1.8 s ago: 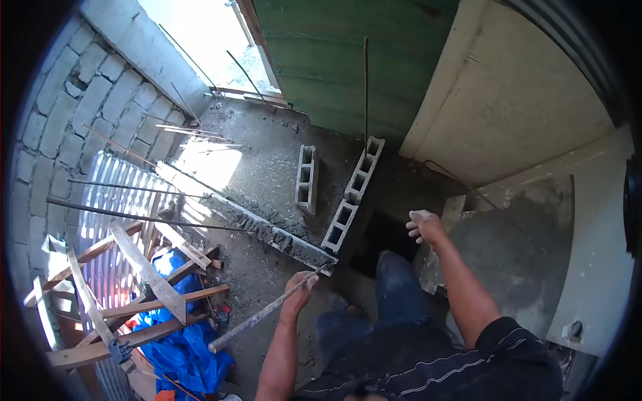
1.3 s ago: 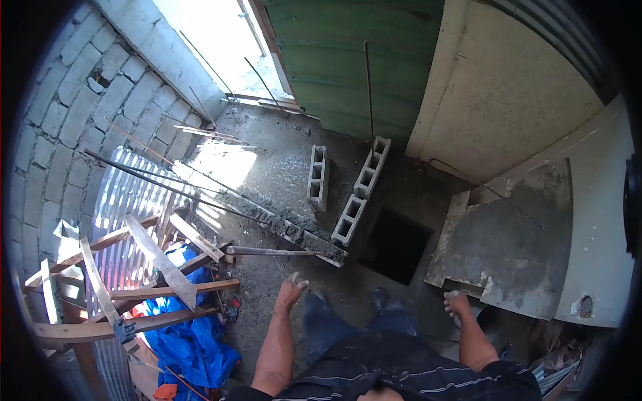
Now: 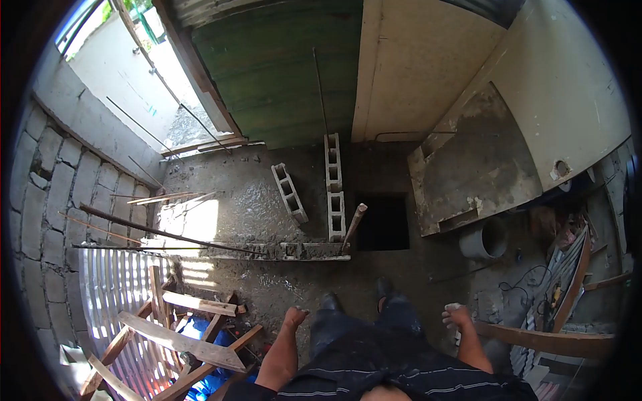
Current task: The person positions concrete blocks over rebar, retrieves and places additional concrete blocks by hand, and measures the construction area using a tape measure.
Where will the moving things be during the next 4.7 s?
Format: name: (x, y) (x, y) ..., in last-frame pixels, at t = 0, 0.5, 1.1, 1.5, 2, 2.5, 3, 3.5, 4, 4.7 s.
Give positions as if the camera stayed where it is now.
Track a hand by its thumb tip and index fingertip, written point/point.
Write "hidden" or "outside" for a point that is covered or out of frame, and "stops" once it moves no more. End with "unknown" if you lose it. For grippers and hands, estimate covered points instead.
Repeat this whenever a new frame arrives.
left hand: (309, 310)/(303, 312) (366, 268)/(365, 271) (337, 222)/(331, 225) (341, 222)/(337, 226) (336, 228)/(333, 229) (337, 228)/(332, 230) (395, 262)/(387, 254) (305, 297)/(296, 295) (278, 343)/(273, 343) (278, 321)/(270, 313)
right hand: (447, 307)/(445, 307) (429, 265)/(430, 263) (403, 288)/(410, 282) (403, 288)/(409, 281) (401, 287)/(408, 282) (401, 286)/(408, 281) (418, 274)/(424, 267) (448, 298)/(456, 293) (416, 299)/(423, 295) (416, 330)/(419, 330)

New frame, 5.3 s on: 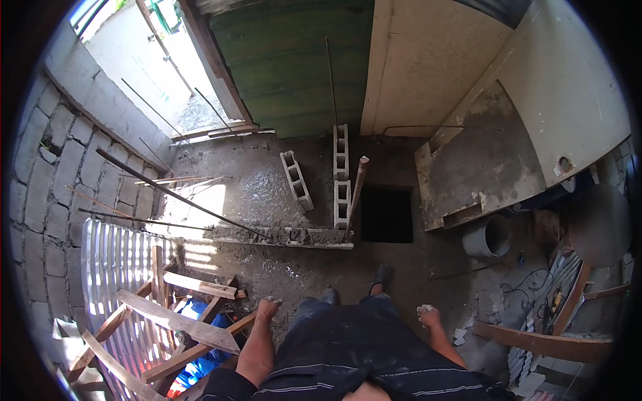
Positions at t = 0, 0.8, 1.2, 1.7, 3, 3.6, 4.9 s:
left hand: (281, 302)/(274, 299) (299, 291)/(292, 288) (363, 236)/(337, 226) (360, 213)/(351, 212) (344, 173)/(338, 178) (337, 164)/(332, 168) (341, 164)/(334, 161)
right hand: (418, 309)/(421, 308) (428, 313)/(432, 312) (454, 266)/(455, 265) (434, 199)/(433, 194) (354, 138)/(357, 141) (341, 138)/(345, 141) (333, 116)/(332, 116)

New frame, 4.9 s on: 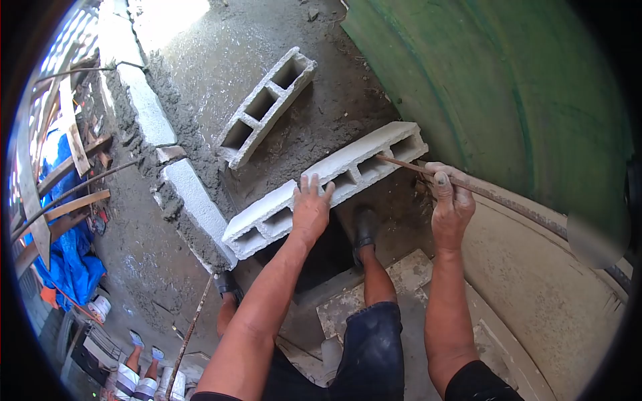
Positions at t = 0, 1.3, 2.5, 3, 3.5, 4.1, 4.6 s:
right hand: (439, 178)/(439, 167) (469, 332)/(452, 334) (437, 349)/(460, 312) outside outside outside outside

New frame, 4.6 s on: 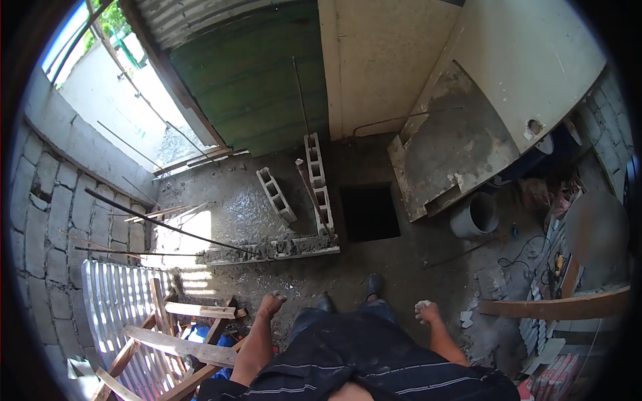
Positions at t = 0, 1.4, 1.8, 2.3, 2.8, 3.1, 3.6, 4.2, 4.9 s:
left hand: (285, 298)/(279, 295) (286, 295)/(282, 290) (348, 297)/(346, 290) (417, 245)/(415, 245) (478, 242)/(478, 241) (487, 241)/(485, 240) (485, 283)/(480, 283) (495, 245)/(490, 250) (475, 251)/(472, 251)
right hand: (417, 308)/(416, 308) (431, 326)/(429, 326) (470, 308)/(467, 308) (483, 342)/(480, 341) (472, 361)/(471, 361) (500, 351)/(498, 349) (496, 372)/(494, 369) (497, 362)/(493, 363) (513, 348)/(511, 347)

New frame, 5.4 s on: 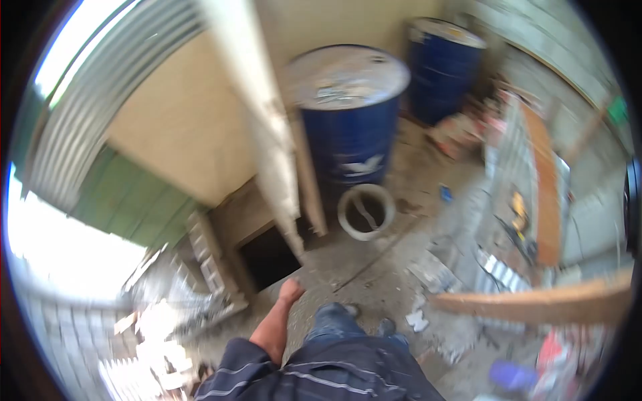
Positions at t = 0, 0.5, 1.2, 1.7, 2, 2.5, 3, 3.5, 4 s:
green and orange tape measure with yellow blade: hidden hidden hidden outside outside outside outside (174, 372) (202, 314)
left hand: (300, 288)/(299, 290) (314, 386)/(313, 385) outside outside outside outside outside (160, 373)/(166, 370) (167, 337)/(177, 336)
right hand: (413, 379)/(412, 379) (428, 333)/(426, 335) (394, 350)/(394, 354) (309, 340)/(310, 341) (221, 327)/(222, 327) (229, 361)/(234, 360) (185, 366)/(189, 366) (160, 364)/(168, 361) (180, 309)/(186, 309)

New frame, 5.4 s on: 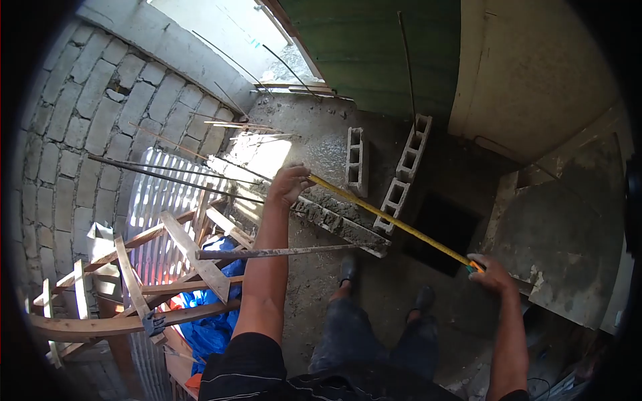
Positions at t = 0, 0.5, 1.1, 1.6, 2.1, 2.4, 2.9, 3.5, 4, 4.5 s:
green and orange tape measure with yellow blade: (475, 267) (423, 252) (452, 262) (411, 238) (447, 252) (414, 238) (424, 241) (411, 240) (409, 236) (414, 235)
left hand: (310, 171)/(306, 166) (346, 204)/(351, 207) (318, 187)/(319, 187) (327, 190)/(329, 190) (298, 185)/(299, 184) (297, 182)/(299, 182) (298, 183)/(298, 182) (299, 187)/(297, 186) (302, 188)/(301, 186) (303, 188)/(302, 186)
right hand: (472, 280)/(471, 257) (416, 255)/(417, 244) (445, 267)/(446, 251) (406, 238)/(407, 226) (444, 259)/(442, 246) (410, 237)/(408, 226) (419, 243)/(418, 232) (409, 242)/(407, 232) (406, 238)/(405, 228) (410, 233)/(409, 225)

